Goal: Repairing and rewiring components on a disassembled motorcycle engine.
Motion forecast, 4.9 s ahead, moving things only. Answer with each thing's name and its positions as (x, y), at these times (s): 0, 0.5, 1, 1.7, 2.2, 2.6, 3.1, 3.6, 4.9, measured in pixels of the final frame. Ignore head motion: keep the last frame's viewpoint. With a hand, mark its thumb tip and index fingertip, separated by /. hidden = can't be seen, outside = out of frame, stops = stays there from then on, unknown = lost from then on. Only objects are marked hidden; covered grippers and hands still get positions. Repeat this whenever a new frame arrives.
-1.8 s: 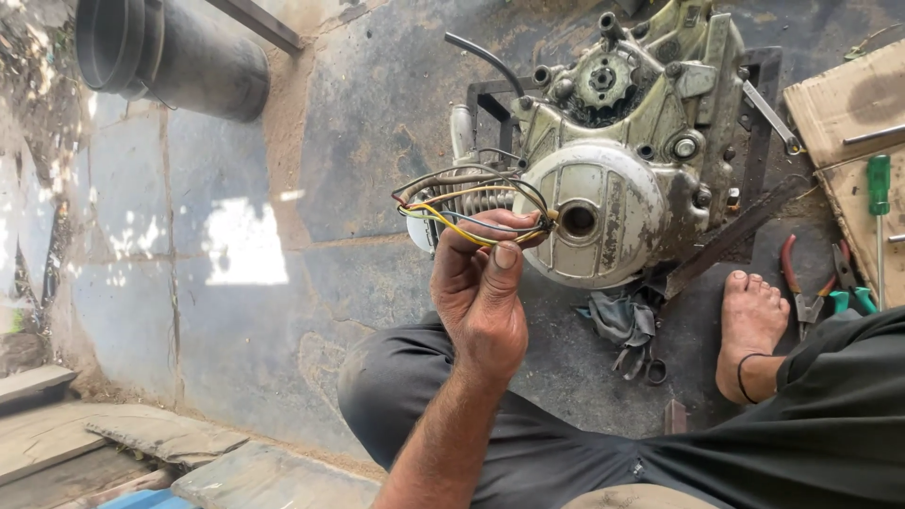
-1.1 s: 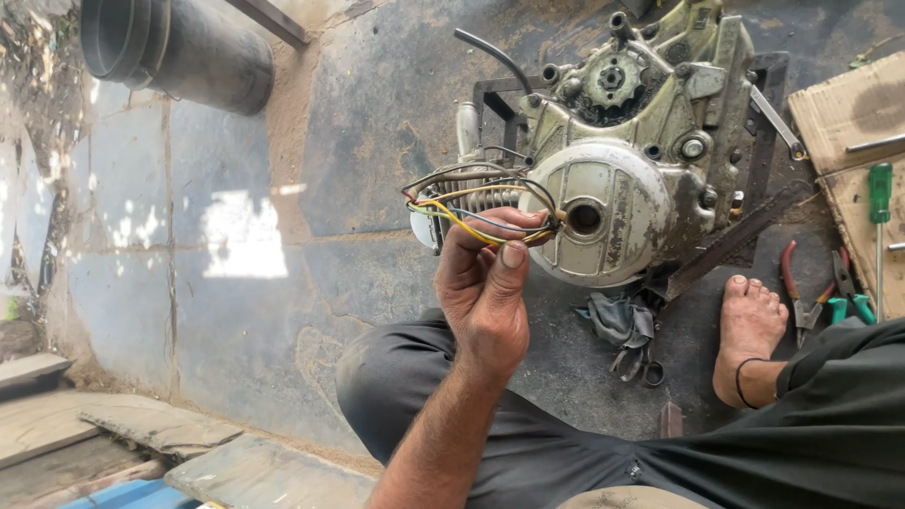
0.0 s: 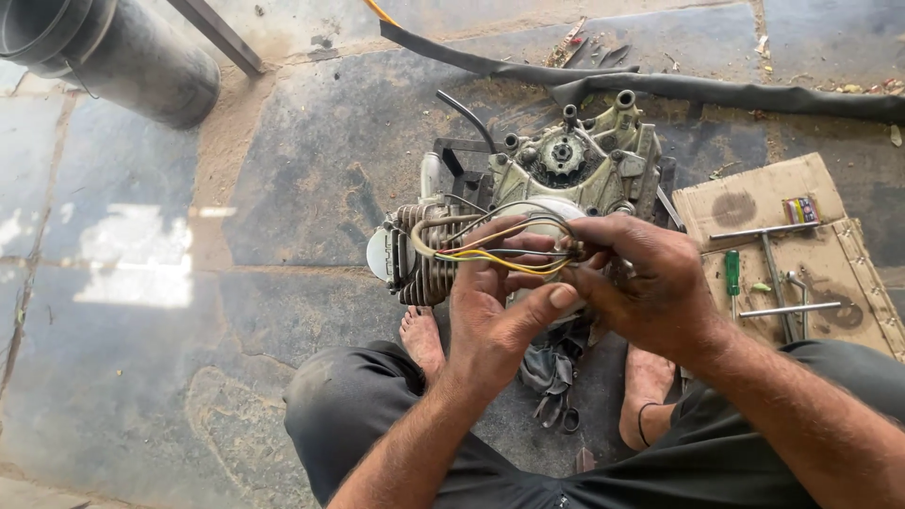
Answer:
multicolored wire harness: (488, 243) (571, 184) (638, 204) (620, 205) (581, 207) (587, 218) (581, 218) (580, 220) (589, 214)
left hand: (562, 290)/(522, 222) (523, 272)/(492, 234) (564, 274)/(545, 212) (535, 249)/(534, 224) (511, 242)/(507, 215) (512, 251)/(508, 220) (499, 250)/(497, 218) (498, 252)/(495, 218) (510, 254)/(510, 223)
right hand: (571, 269)/(574, 226) (658, 206)/(667, 177) (729, 191)/(739, 171) (698, 212)/(707, 169) (640, 210)/(641, 168) (645, 192)/(658, 153) (646, 194)/(646, 158) (654, 197)/(655, 168) (664, 197)/(671, 165)

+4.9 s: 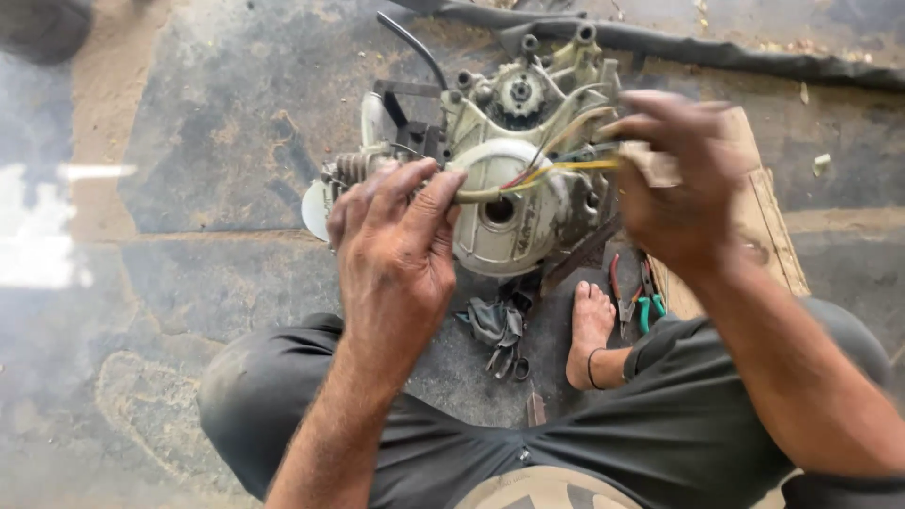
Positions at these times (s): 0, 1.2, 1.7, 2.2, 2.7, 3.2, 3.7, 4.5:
multicolored wire harness: (540, 164) (515, 156) (488, 161) (492, 164) (508, 191) (383, 109) (426, 178) (478, 154)
left hand: (456, 216)/(454, 181) (471, 218)/(449, 170) (469, 193)/(445, 143) (470, 202)/(458, 156) (472, 224)/(480, 184) (376, 182)/(373, 168) (415, 191)/(415, 172) (458, 199)/(450, 166)
right hand: (614, 141)/(624, 104) (594, 171)/(596, 136) (578, 204)/(548, 190) (549, 210)/(530, 170) (531, 219)/(522, 167) (585, 173)/(608, 46) (657, 109)/(687, 55) (513, 165)/(508, 132)

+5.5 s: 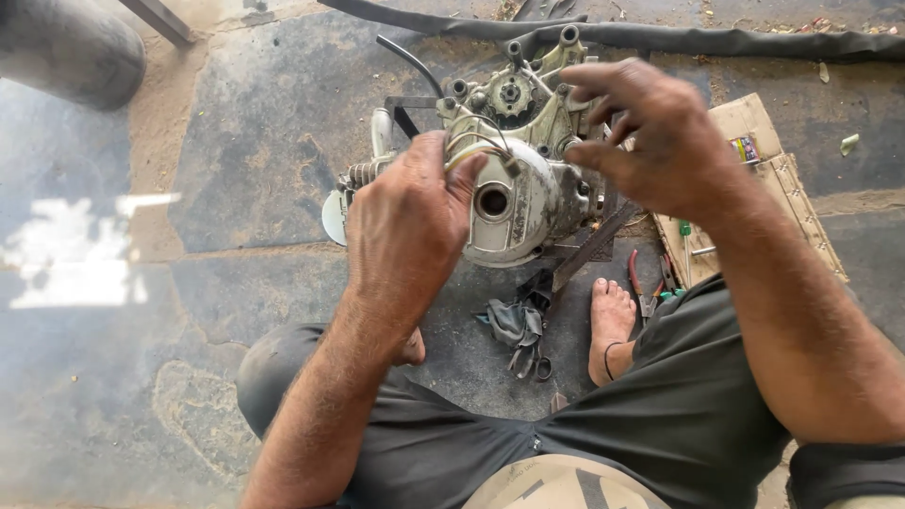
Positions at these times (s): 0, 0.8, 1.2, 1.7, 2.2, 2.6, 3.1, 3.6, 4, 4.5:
multicolored wire harness: (467, 146) (464, 145) (451, 140) (468, 172) (446, 128) (442, 135) (446, 129) (441, 126) (435, 128) (440, 121)
dark grey rag: (515, 327) (515, 327) (515, 327) (515, 327) (515, 327) (515, 327) (506, 320) (506, 347) (604, 203) (579, 113)
left hand: (479, 163)/(448, 148) (462, 160)/(447, 168) (449, 159)/(447, 145) (452, 159)/(449, 148) (435, 130)/(427, 136) (448, 131)/(447, 120) (449, 136)/(435, 136) (438, 137)/(427, 137) (432, 136)/(420, 136) (433, 132)/(422, 131)
right hand: (566, 157)/(557, 87) (587, 158)/(594, 78) (582, 164)/(583, 91) (583, 166)/(582, 111) (614, 199)/(609, 167) (547, 339)/(532, 332) (534, 308)/(534, 306) (536, 339)/(539, 335) (640, 225)/(642, 216) (495, 136)/(475, 126)

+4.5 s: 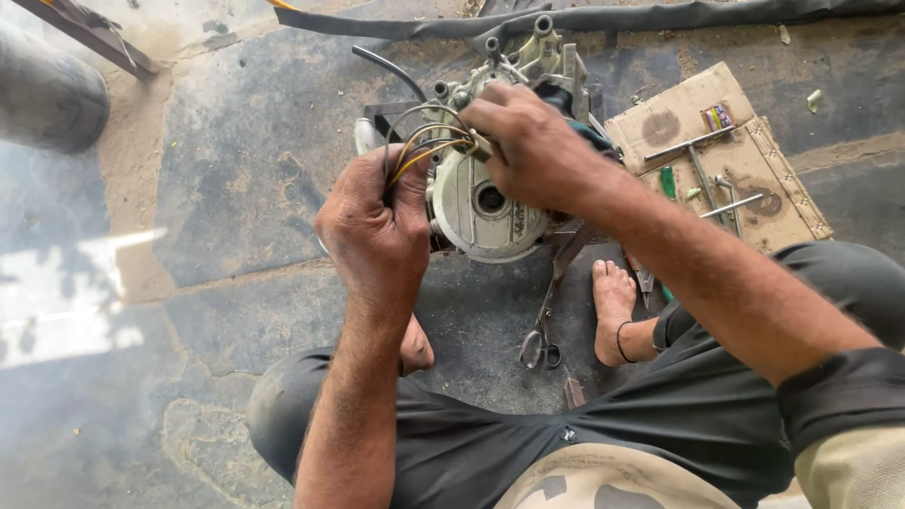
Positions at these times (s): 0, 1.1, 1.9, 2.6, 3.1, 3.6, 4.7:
multicolored wire harness: (428, 141) (424, 146) (419, 152) (426, 146) (440, 156) (420, 151) (432, 153)
dark grey rag: (568, 110) (548, 113) (527, 138) (566, 162) (542, 143) (559, 135) (611, 131)
left hand: (423, 154)/(410, 154) (420, 159)/(407, 157) (419, 163)/(409, 164) (424, 158)/(413, 157) (441, 165)/(425, 164) (420, 163)/(408, 164) (433, 166)/(418, 160)
right hand: (483, 143)/(461, 135) (572, 124)/(549, 87) (550, 114)/(545, 116) (556, 124)/(533, 122) (557, 153)/(530, 122) (554, 154)/(533, 141) (614, 159)/(606, 155)

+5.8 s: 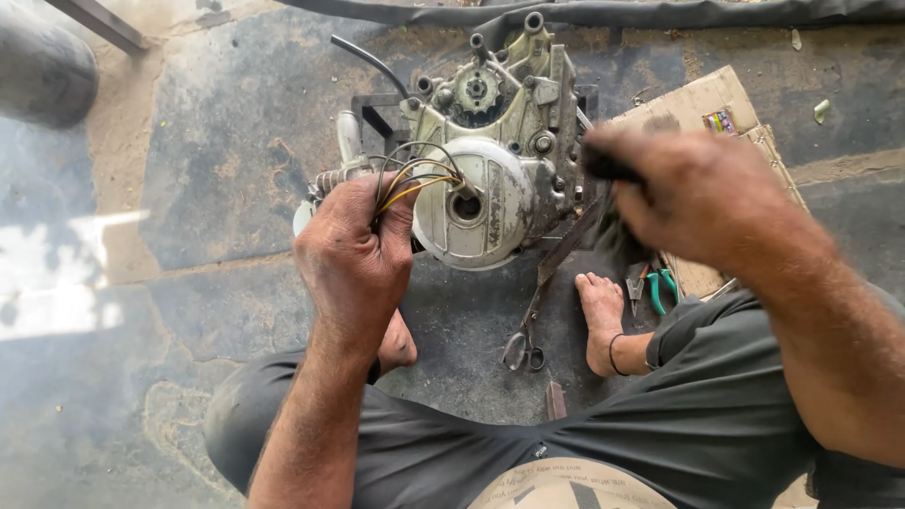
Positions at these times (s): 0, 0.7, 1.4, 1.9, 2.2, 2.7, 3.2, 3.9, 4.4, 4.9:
multicolored wire harness: (410, 175) (404, 173) (397, 179) (403, 174) (399, 168) (403, 164) (404, 162) (411, 160) (395, 166) (398, 162)
dark grey rag: (611, 177) (521, 91) (566, 67) (617, 152) (676, 100) (566, 134) (601, 120) (565, 184) (569, 173) (574, 205)
left hand: (414, 184)/(398, 182) (406, 184)/(393, 181) (399, 190)/(388, 191) (404, 186)/(392, 185) (403, 180)/(388, 177) (406, 171)/(389, 174) (406, 170)/(391, 176) (415, 168)/(397, 168) (398, 172)/(381, 177) (400, 171)/(381, 172)
right hand: (617, 206)/(593, 174) (525, 173)/(524, 155) (612, 110)/(609, 93) (649, 117)/(632, 110) (727, 68)/(698, 58) (574, 187)/(556, 156) (570, 150)/(552, 137) (569, 199)/(534, 171) (571, 195)/(554, 166) (589, 228)/(593, 232)

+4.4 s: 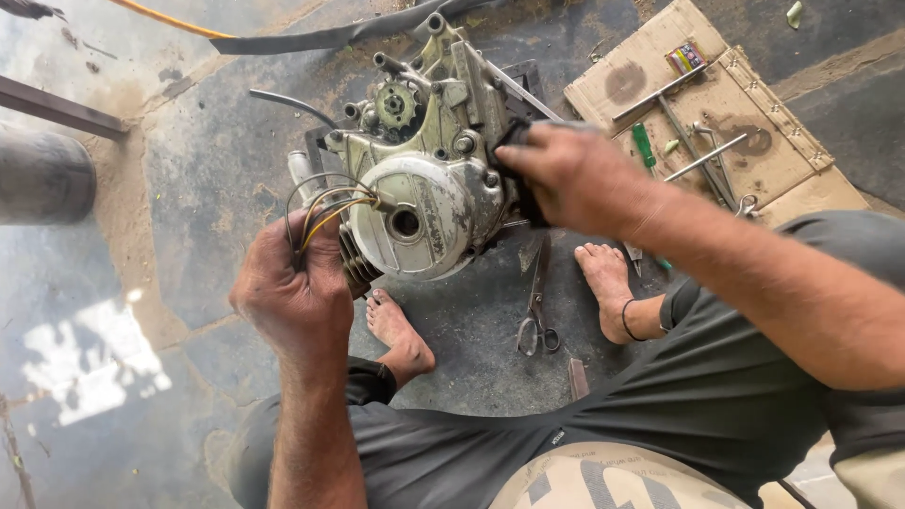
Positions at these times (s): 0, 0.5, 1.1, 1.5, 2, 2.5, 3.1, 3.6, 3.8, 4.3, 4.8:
multicolored wire harness: (325, 206) (328, 201) (345, 207) (337, 211) (349, 207) (357, 205) (371, 206) (403, 211) (361, 201) (387, 208) (317, 246)
dark grey rag: (520, 163) (537, 192) (533, 221) (535, 221) (515, 233) (511, 209) (520, 237) (510, 217) stops
left hand: (327, 212)/(316, 219) (330, 210)/(315, 214) (347, 212)/(331, 221) (340, 217)/(326, 220) (355, 215)/(340, 218) (361, 214)/(345, 217) (370, 214)/(354, 213) (394, 215)/(383, 189) (346, 219)/(336, 192) (379, 221)/(354, 194) (485, 301)/(430, 200)
right hand: (528, 184)/(505, 159) (557, 211)/(562, 215) (525, 267)/(511, 265) (532, 218)/(519, 206) (503, 291)/(493, 272) (525, 257)/(506, 236) (519, 234)/(509, 212) (516, 254)/(503, 235) stops

